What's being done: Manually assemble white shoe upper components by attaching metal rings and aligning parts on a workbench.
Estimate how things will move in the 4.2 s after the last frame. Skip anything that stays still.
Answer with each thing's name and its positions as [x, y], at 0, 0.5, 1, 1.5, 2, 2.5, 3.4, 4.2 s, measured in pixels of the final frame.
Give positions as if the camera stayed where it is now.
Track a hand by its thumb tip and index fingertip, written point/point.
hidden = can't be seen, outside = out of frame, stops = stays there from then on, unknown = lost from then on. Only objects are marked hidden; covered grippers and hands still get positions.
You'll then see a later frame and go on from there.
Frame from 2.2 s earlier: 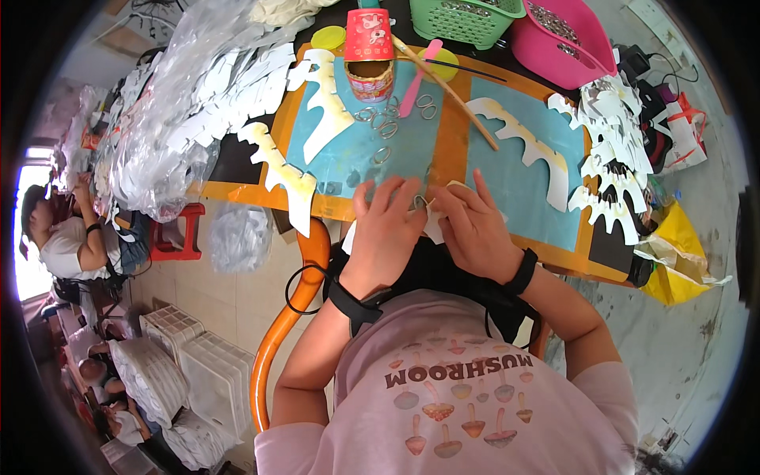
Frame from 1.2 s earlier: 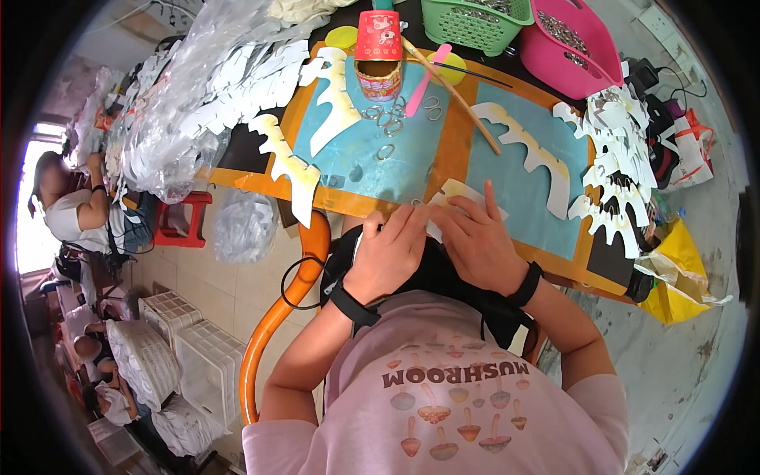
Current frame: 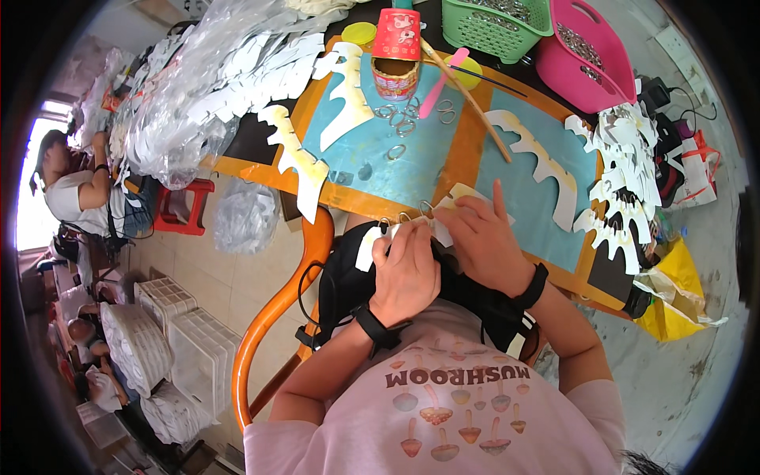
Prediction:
white scalloped shoe upper piece: [418, 226] [429, 228] [430, 224] [430, 225] [429, 227] [486, 229] [496, 236] [484, 230]
left hand: [425, 258]/[427, 226] [426, 229]/[430, 218] [426, 224]/[428, 214] [422, 249]/[427, 228] [419, 253]/[428, 230] [471, 261]/[492, 236] [473, 260]/[495, 237] [482, 275]/[505, 247]
right hand: [456, 238]/[439, 217] [446, 224]/[440, 217] [445, 214]/[437, 212] [459, 228]/[449, 225] [465, 239]/[448, 224] [517, 271]/[513, 247] [508, 276]/[514, 249] [533, 235]/[537, 220]

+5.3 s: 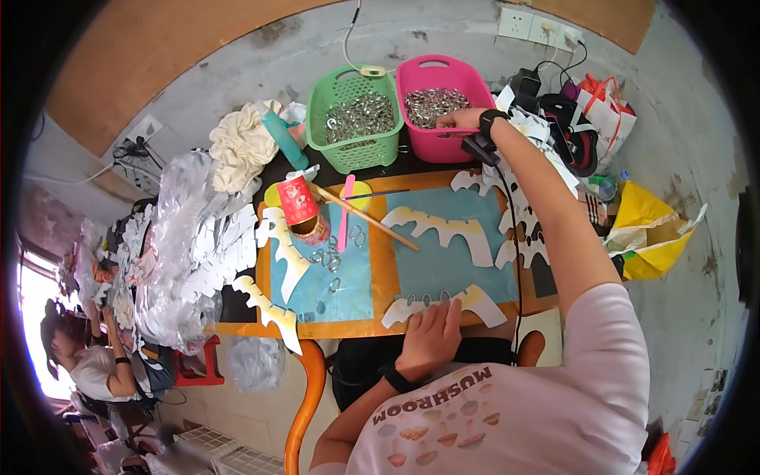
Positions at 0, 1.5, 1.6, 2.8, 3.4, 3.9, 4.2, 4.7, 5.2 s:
white scalloped shoe upper piece: [439, 305] [422, 305] [419, 305] [406, 310] [407, 313] [408, 314] [410, 314] [426, 307] [439, 310]
oval metal ring: hidden [484, 260] [481, 271] [433, 320] [432, 321] [433, 324] [437, 316] [449, 300] hidden
left hand: [452, 325]/[455, 302] [455, 331]/[452, 332] [451, 333]/[448, 332] [421, 339]/[412, 326] [418, 338]/[410, 323] [425, 328]/[407, 313] [429, 325]/[412, 310] [420, 334]/[404, 314] [428, 310]/[438, 287]
right hand: [445, 140]/[439, 135] [483, 252]/[476, 250] [483, 265]/[477, 263] [442, 324]/[434, 318] [440, 322]/[433, 317] [439, 324]/[438, 319] [441, 323]/[442, 317] [454, 302]/[455, 301] [457, 309]/[455, 304]

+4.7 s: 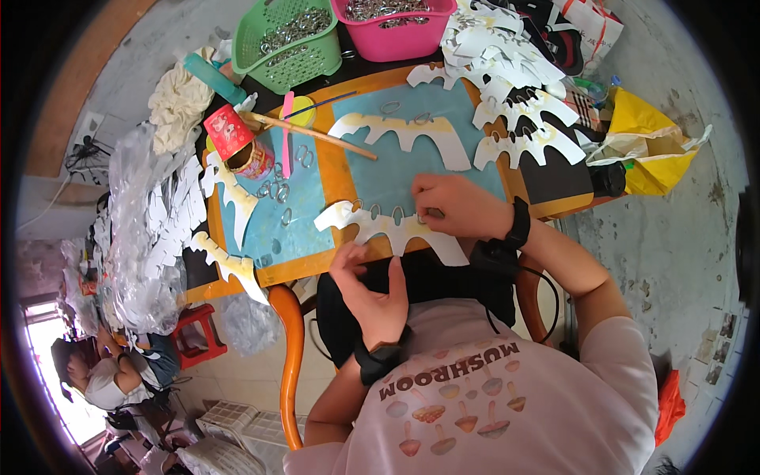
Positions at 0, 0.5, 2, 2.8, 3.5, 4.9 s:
white scalloped shoe upper piece: [395, 228] [411, 229] [401, 239] [399, 236] [396, 237] [407, 237]
left hand: [392, 261]/[366, 240] [397, 231]/[403, 201] [412, 259]/[428, 232] [412, 263]/[426, 235] [418, 266]/[429, 232] [422, 265]/[434, 231]
right hand: [428, 218]/[429, 216] [433, 225]/[430, 220] [443, 223]/[434, 220] [444, 220]/[426, 218] [454, 226]/[442, 220] [453, 221]/[443, 214]

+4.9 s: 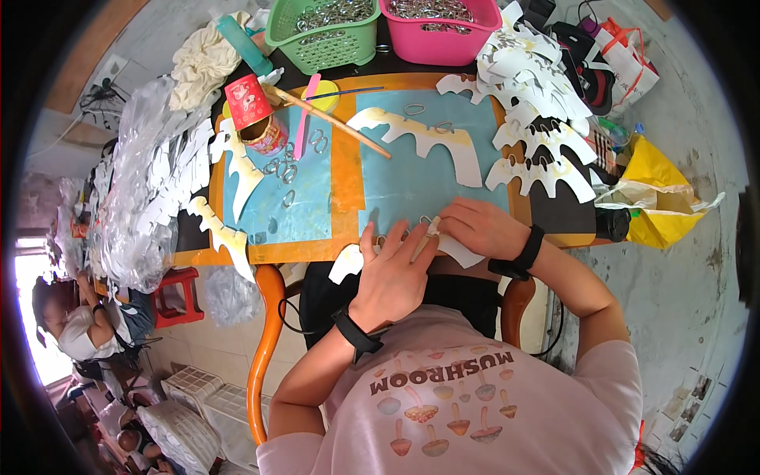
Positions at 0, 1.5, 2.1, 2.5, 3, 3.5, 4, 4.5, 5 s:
white scalloped shoe upper piece: [406, 241] [403, 245] [423, 240] [409, 241] [419, 244] [403, 248] stops
left hand: [415, 272]/[435, 241] [424, 274]/[434, 242] [423, 233]/[426, 225] [428, 238]/[426, 228] [410, 243]/[425, 224] [421, 246]/[432, 227] [415, 255]/[422, 234] [433, 242]/[426, 235] [422, 256]/[427, 238]
right hand: [455, 235]/[446, 226] [456, 236]/[436, 226] [454, 232]/[435, 215] [457, 238]/[440, 225] [456, 258]/[434, 233] [456, 254]/[435, 228] [446, 231]/[439, 228] [438, 224]/[439, 221] [457, 232]/[447, 231]

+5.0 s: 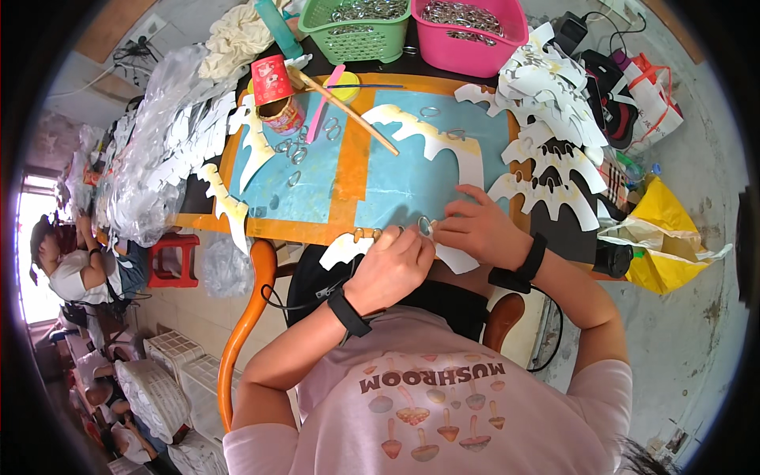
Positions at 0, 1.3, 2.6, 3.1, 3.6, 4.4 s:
white scalloped shoe upper piece: [398, 243] [405, 239] [403, 240] [403, 242] [397, 221] [382, 221]
oval metal ring: [425, 226] [424, 225] [424, 226] [424, 227] [428, 215] [408, 240]
left hand: [415, 257]/[422, 239] [417, 272]/[427, 245] [415, 270]/[427, 243] [402, 273]/[418, 245] [414, 269]/[411, 265] [395, 241]/[399, 232]
right hand: [453, 239]/[444, 236] [471, 221]/[453, 210] [448, 211]/[440, 199] [425, 233]/[422, 201] [417, 231]/[420, 201] [413, 246]/[422, 254]

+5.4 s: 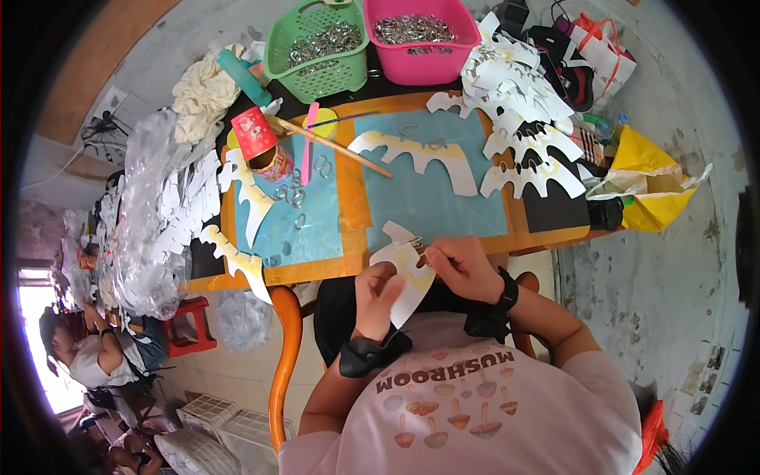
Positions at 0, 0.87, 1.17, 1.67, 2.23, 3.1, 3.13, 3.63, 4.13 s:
white scalloped shoe upper piece: [404, 261] [399, 256] [398, 256] [402, 254] [409, 252] [452, 226] [453, 227] [426, 239] [426, 239]
oval metal ring: [423, 253] [421, 253] [419, 251] [422, 248] [426, 244] [442, 237] [443, 236] [452, 232] [452, 232]
left hand: [385, 271]/[400, 271] [411, 272]/[410, 264] [411, 272]/[409, 251] [418, 266]/[420, 261] [421, 266]/[421, 258] [393, 239]/[399, 230] [393, 237]/[398, 230] [362, 229]/[361, 219] [405, 274]/[398, 275]
right hand: [427, 253]/[435, 263] [423, 267]/[425, 267] [423, 264]/[427, 265] [439, 251]/[436, 256] [437, 240]/[428, 249] [492, 224]/[476, 205] [493, 225]/[477, 205] [480, 247]/[470, 234] [443, 277]/[445, 258]

